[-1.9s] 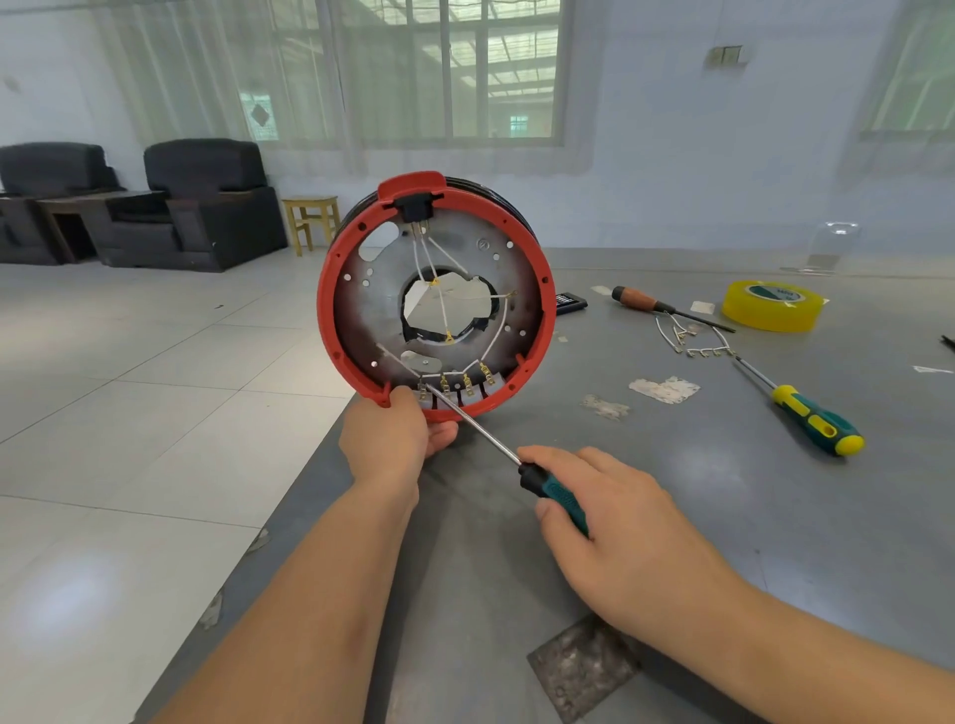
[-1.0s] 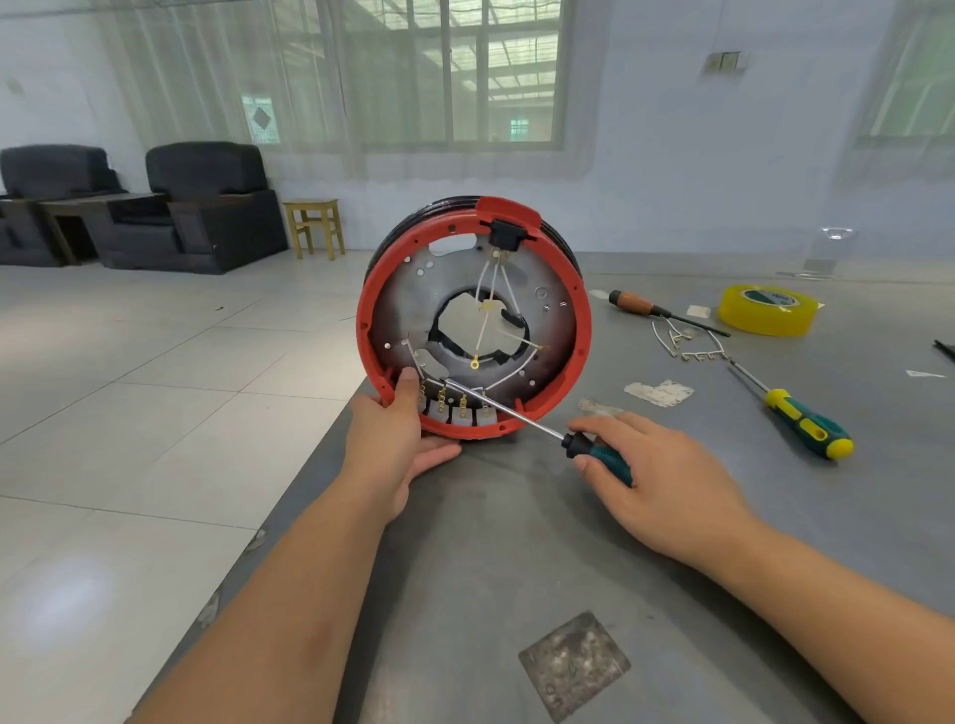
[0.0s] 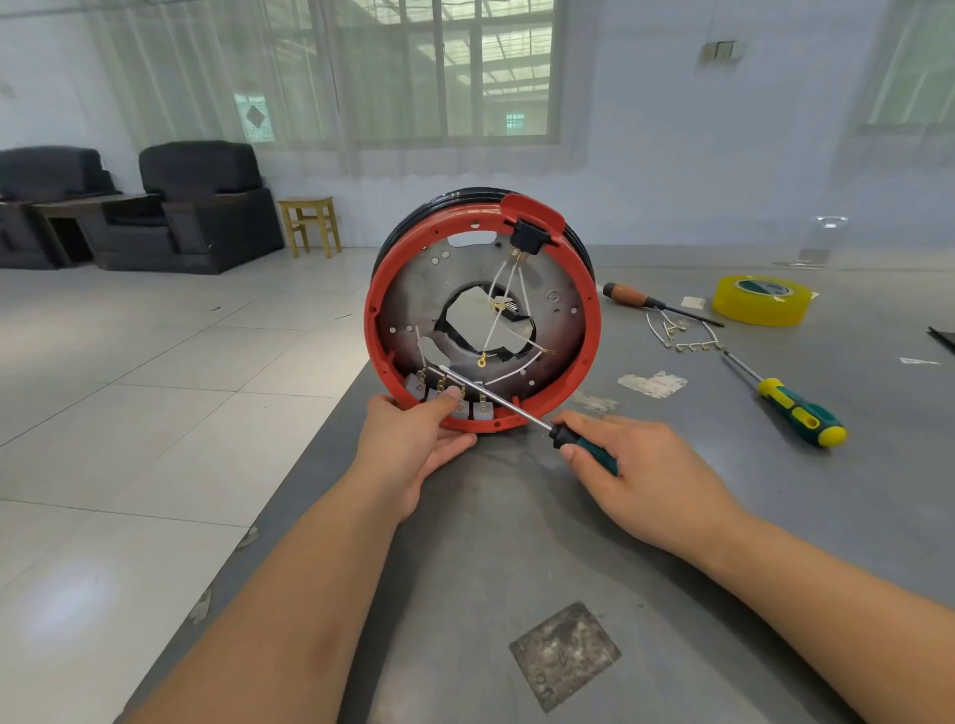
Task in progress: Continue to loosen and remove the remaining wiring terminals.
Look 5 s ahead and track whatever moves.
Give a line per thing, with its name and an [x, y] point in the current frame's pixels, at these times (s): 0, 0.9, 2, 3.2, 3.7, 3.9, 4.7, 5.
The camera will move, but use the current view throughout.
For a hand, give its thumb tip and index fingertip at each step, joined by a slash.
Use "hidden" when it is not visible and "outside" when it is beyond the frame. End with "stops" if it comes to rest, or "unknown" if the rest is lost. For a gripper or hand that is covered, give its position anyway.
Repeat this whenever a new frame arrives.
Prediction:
round red and black appliance base: [482, 312] [450, 303] [441, 302] [453, 303] stops
teal and black handled screwdriver: [554, 430] [565, 428] [556, 413] [554, 419] [563, 416] stops
white wire with brass terminals: [485, 384] [472, 374] [464, 373] [468, 376] stops
left hand: [458, 393]/[446, 394] [451, 400]/[451, 400] [439, 404]/[436, 400] stops
right hand: [566, 444]/[549, 425] [590, 445]/[567, 405] [579, 412]/[566, 398] [575, 419]/[571, 418] [595, 421]/[585, 424] [592, 415]/[587, 415] [592, 410]/[581, 406] [590, 412]/[573, 399]

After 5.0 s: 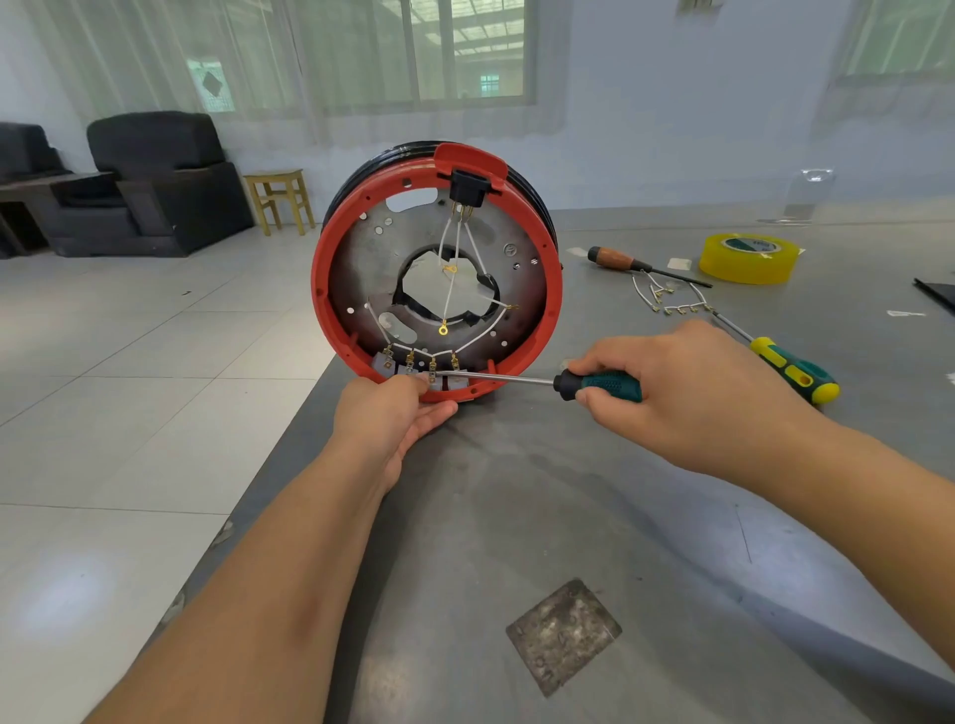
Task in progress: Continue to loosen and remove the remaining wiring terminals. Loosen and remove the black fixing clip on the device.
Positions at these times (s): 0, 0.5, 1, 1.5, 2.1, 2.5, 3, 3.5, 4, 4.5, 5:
round red and black appliance base: [436, 272] [433, 272] [433, 272] [430, 272] [432, 270] [425, 271] [454, 274] [475, 285] [504, 310] [520, 376] [517, 378]
teal and black handled screwdriver: [555, 382] [547, 394] [550, 401] [554, 410] [631, 374] [688, 355] [687, 371] [716, 378] stops
white wire with brass terminals: [454, 351] [450, 351] [452, 351] [450, 352] [450, 349] [449, 349] [476, 354] [503, 358] [535, 355] [555, 343] [552, 345]
left hand: [424, 385]/[421, 379] [420, 386]/[417, 379] [421, 383]/[417, 378] [421, 383]/[416, 379] [420, 375]/[417, 369] [419, 375]/[411, 369] [448, 378]/[443, 369] [472, 376]/[480, 388] [492, 345]/[447, 425] [515, 408]/[502, 393] [511, 407]/[499, 382]
right hand: [581, 382]/[562, 368] [587, 401]/[572, 394] [607, 420]/[582, 390] [586, 434]/[570, 404] [663, 401]/[645, 357] [706, 374]/[705, 353] [691, 383]/[703, 353] [512, 402]/[517, 372] [538, 387]/[542, 364] [564, 398]/[561, 379] [555, 396]/[558, 383]

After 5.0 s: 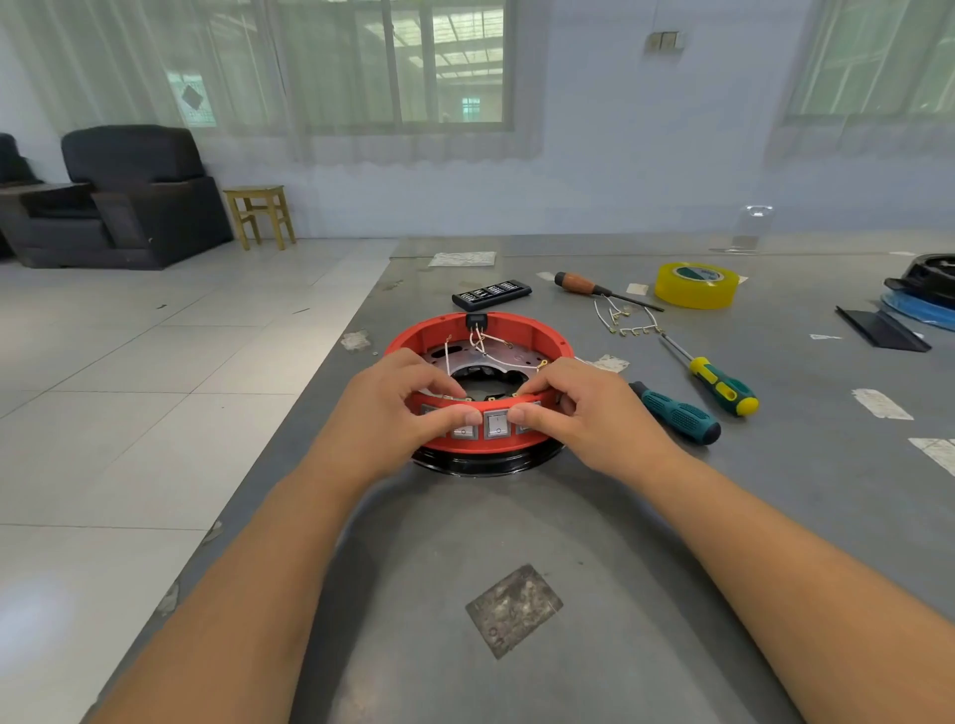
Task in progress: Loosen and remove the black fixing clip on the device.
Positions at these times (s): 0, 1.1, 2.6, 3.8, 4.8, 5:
round red and black appliance base: [480, 393] [467, 459] [465, 462] [452, 457] [472, 450] [458, 445]
white wire with brass terminals: [510, 364] [519, 412] [514, 372] [409, 363] [399, 373] [394, 371]
left hand: [475, 417]/[465, 396] [506, 432]/[480, 414] [497, 381]/[486, 333] [407, 350]/[406, 350] [387, 378]/[367, 400] [401, 385]/[428, 364]
right hand: [513, 408]/[517, 397] [537, 375]/[528, 355] [540, 383]/[530, 356] [538, 376]/[543, 357] [573, 344]/[553, 374] [538, 374]/[526, 360]

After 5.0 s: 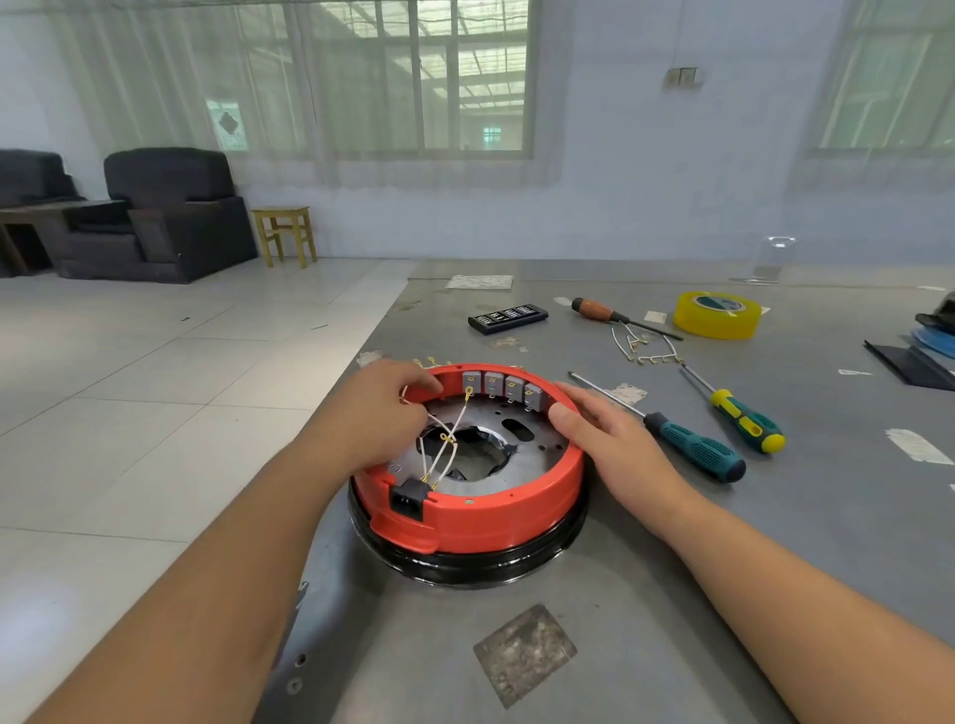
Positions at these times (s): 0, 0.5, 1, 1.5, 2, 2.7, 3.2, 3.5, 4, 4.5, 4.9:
round red and black appliance base: [470, 472] [469, 470] [470, 480] [472, 476] [469, 477] [466, 479] [481, 474] [511, 437] [508, 389] [507, 344] [502, 335]
white wire with brass terminals: [409, 393] [434, 386] [430, 398] [489, 329] [422, 370] [403, 381] [405, 385] [460, 341] [460, 289] [447, 233] [436, 233]
left hand: [415, 408]/[443, 387] [449, 351]/[433, 378] [515, 372]/[514, 367] [484, 326]/[492, 319] [413, 362]/[445, 356] [445, 349]/[440, 349] [387, 351]/[374, 341] [430, 397]/[435, 406] [439, 397]/[430, 403] [449, 380]/[443, 376] [478, 414]/[484, 421]
right hand: [555, 402]/[543, 387] [560, 411]/[552, 373] [562, 413]/[546, 374] [559, 414]/[547, 373] [559, 414]/[545, 374] [558, 413]/[546, 375] [577, 414]/[557, 399] [612, 399]/[597, 370] [605, 361]/[628, 345] [564, 387]/[569, 378] [551, 386]/[574, 354]

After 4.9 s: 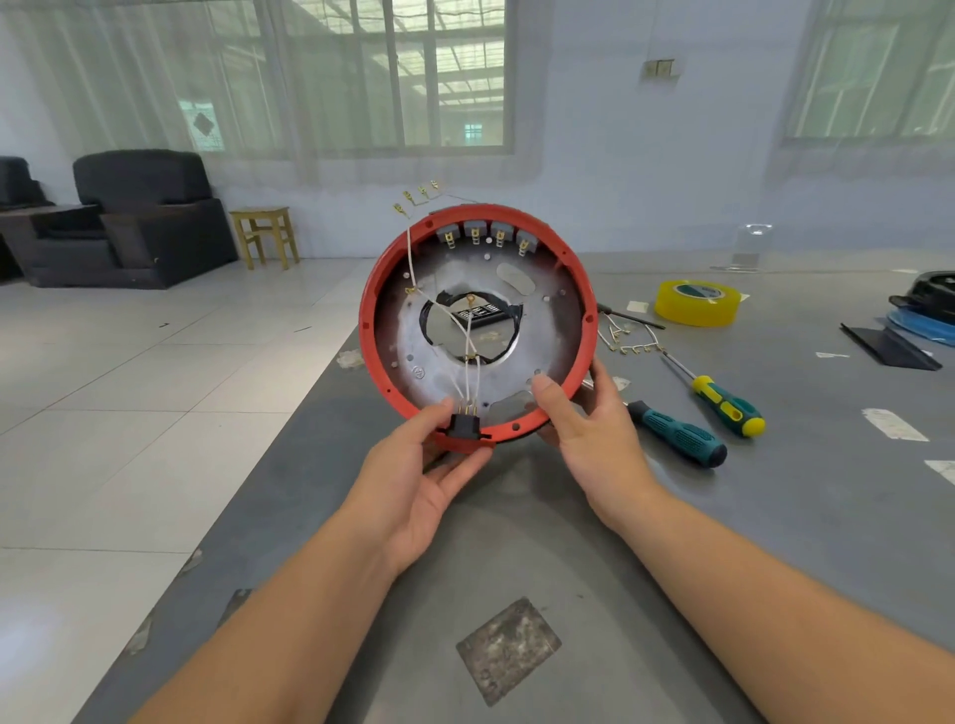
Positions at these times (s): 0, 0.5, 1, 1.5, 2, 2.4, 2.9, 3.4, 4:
round red and black appliance base: [479, 327] [428, 317] [427, 315] [429, 316] [447, 314] [448, 314] [446, 312] [446, 314] [433, 310]
teal and black handled screwdriver: [639, 412] [634, 409] [628, 388] [569, 412] [586, 416] [586, 409] [584, 408] [587, 412] [578, 427]
white wire with brass terminals: [409, 224] [353, 221] [382, 212] [383, 212] [414, 204] [418, 204] [414, 203] [406, 205] [387, 202]
left hand: [457, 408]/[464, 415] [426, 403]/[423, 402] [419, 391]/[419, 391] [418, 396]/[392, 389] [424, 402]/[410, 391] [423, 403]/[411, 390] [422, 402]/[409, 392] [426, 413]/[418, 398] [420, 411]/[411, 398]
right hand: [530, 377]/[553, 344] [630, 418]/[651, 413] [631, 398]/[643, 409] [571, 429]/[588, 410] [598, 425]/[602, 414] [595, 420]/[597, 390] [598, 424]/[596, 388] [600, 428]/[602, 393] [587, 449]/[605, 426]

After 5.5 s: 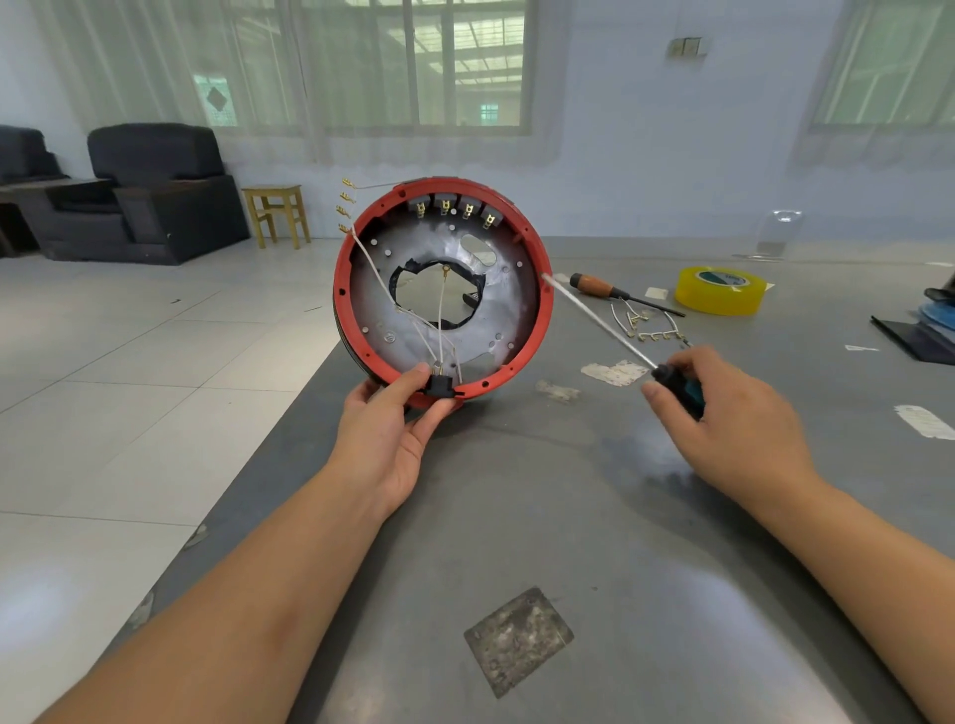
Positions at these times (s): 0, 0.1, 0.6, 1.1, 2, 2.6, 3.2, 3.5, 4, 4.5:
round red and black appliance base: [443, 291] [441, 292] [463, 299] [480, 299] [505, 323] [486, 378] [489, 401] stops
teal and black handled screwdriver: [657, 369] [672, 364] [666, 410] [687, 408] stops
white wire with brass terminals: [352, 233] [353, 234] [375, 233] [388, 231] [560, 206] [536, 238] [430, 334] [452, 388] [448, 362] [471, 368]
left hand: [428, 371]/[415, 369] [428, 370]/[416, 370] [440, 371]/[421, 373] [450, 365]/[425, 368] [465, 362]/[432, 379] [415, 355]/[419, 385] [364, 310]/[405, 329] [397, 332]/[423, 339] [403, 323]/[424, 317] [423, 306]/[448, 314]
right hand: [648, 384]/[670, 378] [664, 377]/[690, 382] [658, 407]/[685, 417] [501, 353]/[501, 336] [576, 268]/[567, 279] [585, 318]/[574, 325] [552, 325]/[536, 320] [557, 329]/[537, 321] [501, 305]/[497, 319] [518, 320]/[513, 326]

